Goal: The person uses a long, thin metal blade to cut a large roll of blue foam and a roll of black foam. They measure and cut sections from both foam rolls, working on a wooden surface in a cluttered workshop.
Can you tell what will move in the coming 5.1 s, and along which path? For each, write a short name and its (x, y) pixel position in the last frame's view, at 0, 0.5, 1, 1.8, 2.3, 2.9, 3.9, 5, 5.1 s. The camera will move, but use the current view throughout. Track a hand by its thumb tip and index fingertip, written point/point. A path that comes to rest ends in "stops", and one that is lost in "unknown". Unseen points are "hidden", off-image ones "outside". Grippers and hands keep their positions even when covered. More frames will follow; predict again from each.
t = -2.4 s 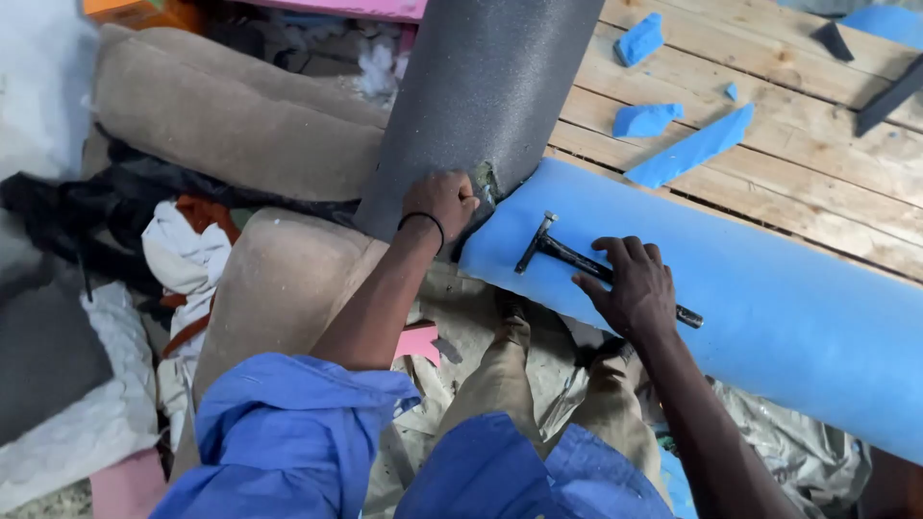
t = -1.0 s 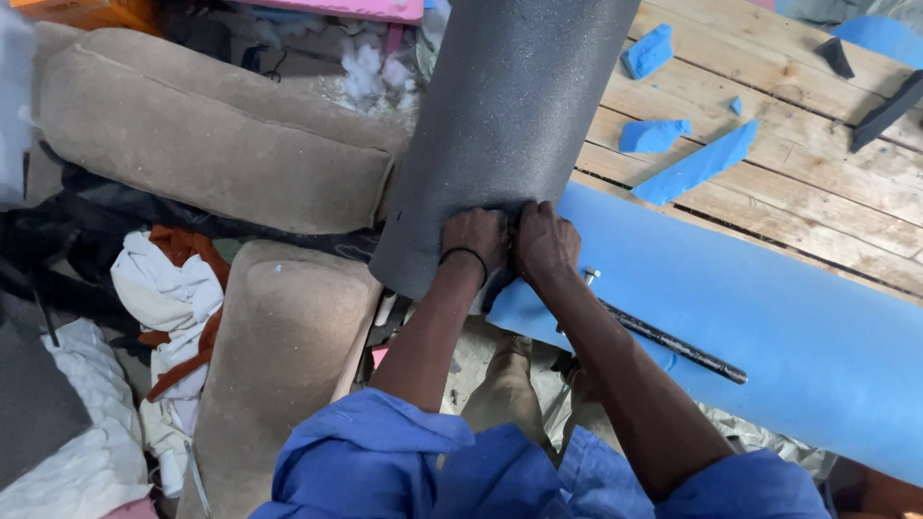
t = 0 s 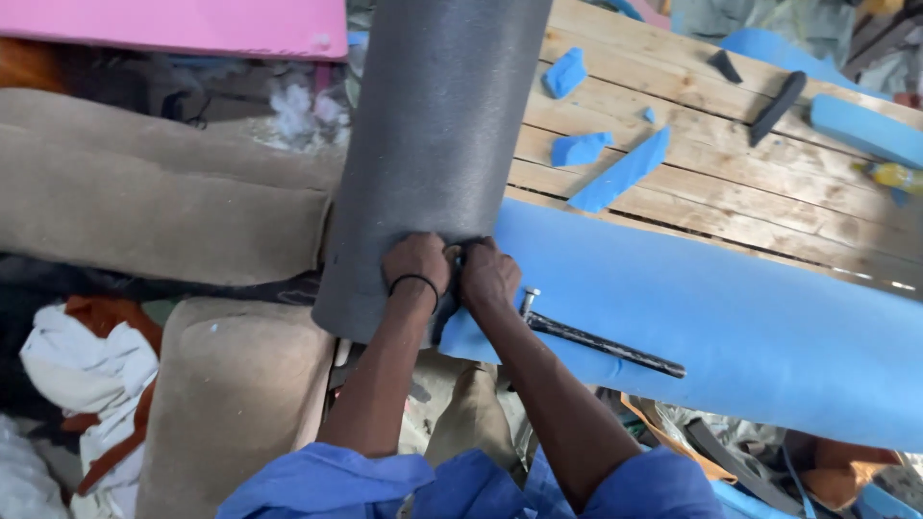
long thin metal blade with wrapped handle: outside outside outside outside outside outside outside (343, 445) (394, 491)
left hand: (445, 246)/(435, 272) (469, 251)/(443, 260) (460, 243)/(450, 252) (394, 313)/(401, 323) (501, 334)/(470, 334) (676, 384)/(667, 415) outside outside/(358, 514) outside
right hand: (476, 261)/(473, 265) (470, 258)/(475, 259) (557, 289)/(560, 278) (569, 330)/(587, 307) (675, 389)/(698, 355) (771, 451)/(790, 415) outside outside outside

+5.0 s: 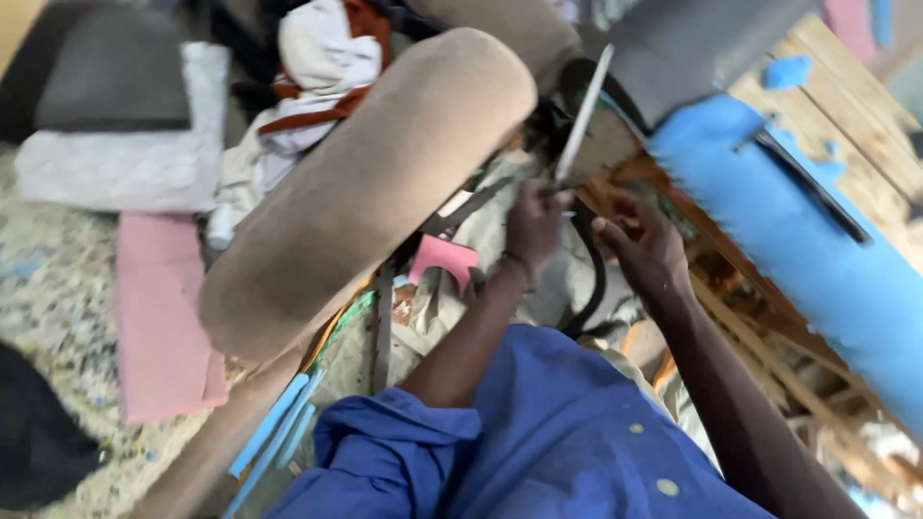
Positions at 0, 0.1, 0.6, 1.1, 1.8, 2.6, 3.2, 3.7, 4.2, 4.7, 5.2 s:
long thin metal blade with wrapped handle: (580, 127) (658, 126) (908, 247) outside outside outside outside outside outside outside outside
left hand: (568, 191)/(552, 189) (652, 191)/(635, 199) (918, 296)/(853, 284) outside outside outside outside outside outside outside outside
right hand: (594, 223)/(610, 203) (635, 217)/(650, 183) (861, 318)/(869, 310) outside outside outside outside outside outside outside outside

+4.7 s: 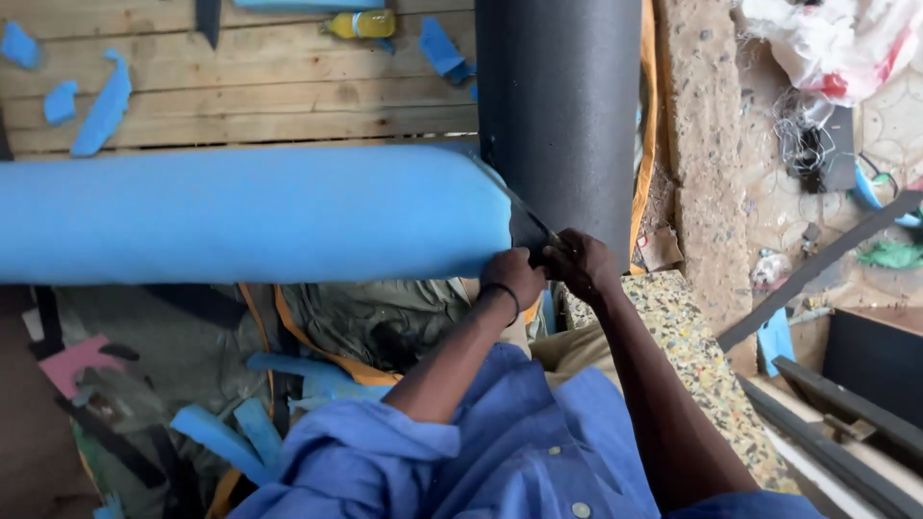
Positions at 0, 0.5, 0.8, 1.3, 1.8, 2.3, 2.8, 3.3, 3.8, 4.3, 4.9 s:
long thin metal blade with wrapped handle: (522, 209) (519, 121) (483, 152) (449, 142) (424, 191) (452, 187) (493, 127) (496, 145) (493, 139) (472, 142) (469, 142)
left hand: (545, 270)/(533, 269) (503, 191)/(489, 170) (504, 196)/(494, 170) (514, 231)/(518, 256) (523, 242)/(514, 247) (516, 233)/(523, 245) (481, 194)/(453, 178) (485, 200)/(459, 179) (496, 203)/(464, 182) (487, 204)/(454, 183) (490, 199)/(458, 179)
right hand: (545, 250)/(554, 243) (533, 184)/(562, 202) (519, 192)/(539, 202) (490, 187)/(513, 197) (464, 215)/(496, 224) (466, 212)/(491, 226) (471, 156)/(475, 154) (498, 169)/(507, 192) (487, 173)/(498, 173) (474, 164)/(484, 187) (467, 162)/(478, 173)

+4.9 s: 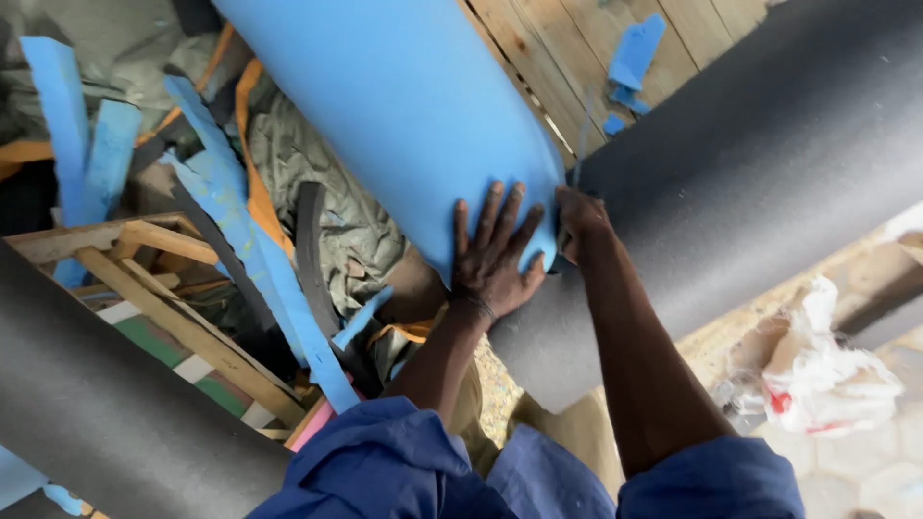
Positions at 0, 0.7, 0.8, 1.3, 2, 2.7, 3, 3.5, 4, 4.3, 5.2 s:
long thin metal blade with wrapped handle: (577, 173) (570, 163) (562, 178) (542, 180) (554, 185) (544, 192) (550, 174) (528, 115) (543, 83) stops
left hand: (542, 250)/(542, 206) (537, 254)/(535, 210) (536, 255)/(534, 210) (537, 254)/(533, 209) (535, 255)/(530, 211) (536, 250)/(535, 205) (532, 247)/(527, 204) (524, 124)/(530, 140) (534, 164)/(548, 159) (564, 187)/(540, 180) (524, 233)/(541, 237)
right hand: (555, 186)/(549, 202) (540, 204)/(544, 191) (552, 197)/(566, 192) (536, 184)/(533, 208) (538, 195)/(521, 218) (527, 230)/(533, 220) (537, 225)/(537, 214) (510, 170)/(517, 148) (525, 176)/(545, 195) (517, 168)/(550, 187) (471, 239)/(537, 236)

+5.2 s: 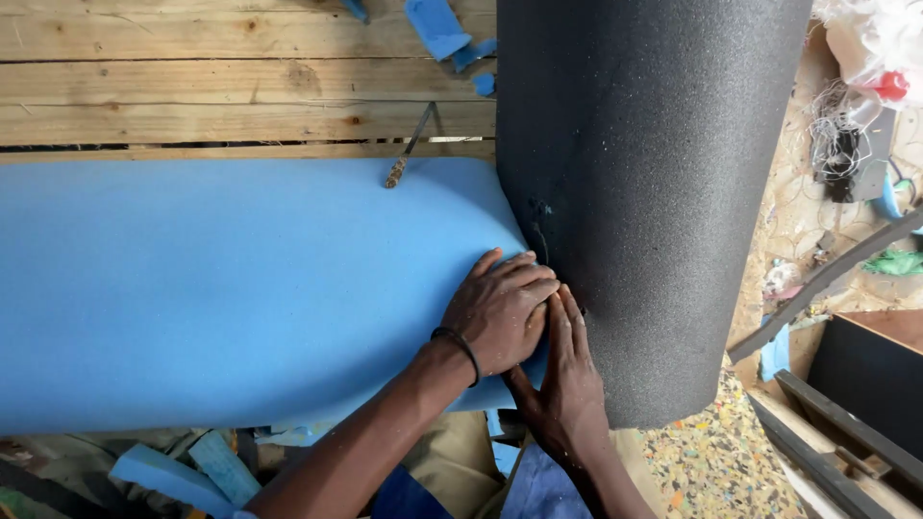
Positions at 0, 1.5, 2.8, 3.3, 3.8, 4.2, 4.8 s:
long thin metal blade with wrapped handle: (411, 146) (411, 146) (411, 146) (411, 146) (411, 146) (411, 146) (357, 146)
left hand: (541, 307)/(557, 287) (472, 276)/(417, 248) (457, 277)/(412, 254) (437, 206)/(507, 162) (397, 175)/(384, 147) (403, 180)/(374, 178) (370, 141)/(356, 149)
right hand: (508, 363)/(553, 295) (445, 193)/(496, 199) (480, 275)/(494, 236) (520, 182)/(506, 169) (407, 216)/(394, 193) (436, 298)/(461, 249) (442, 288)/(468, 243)

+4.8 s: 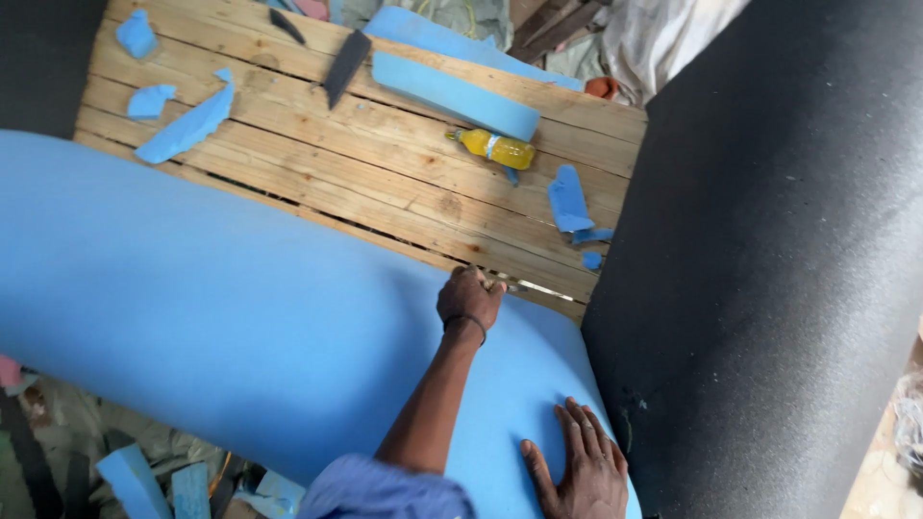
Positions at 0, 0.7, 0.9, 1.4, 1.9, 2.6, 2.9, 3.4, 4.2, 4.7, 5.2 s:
long thin metal blade with wrapped handle: (487, 281) (360, 286) (363, 283) (423, 276) (467, 330) (558, 398) (617, 356) (792, 346) (652, 416) (694, 401) (698, 382)
left hand: (499, 281)/(484, 282) (310, 230)/(332, 232) (304, 226)/(338, 243) (364, 230)/(362, 238) (392, 311)/(374, 307) (469, 429)/(475, 435) (567, 450)/(566, 443) (703, 481)/(688, 459) outside/(625, 516) outside/(620, 517) outside
right hand: (529, 438)/(560, 403) (501, 331)/(520, 327) (458, 333)/(476, 316) (490, 318)/(495, 303) (563, 348)/(557, 346) (639, 363)/(654, 342) (603, 389)/(600, 374) (759, 420)/(746, 423) (692, 467)/(715, 485) (707, 456)/(739, 496) (695, 428)/(723, 463)

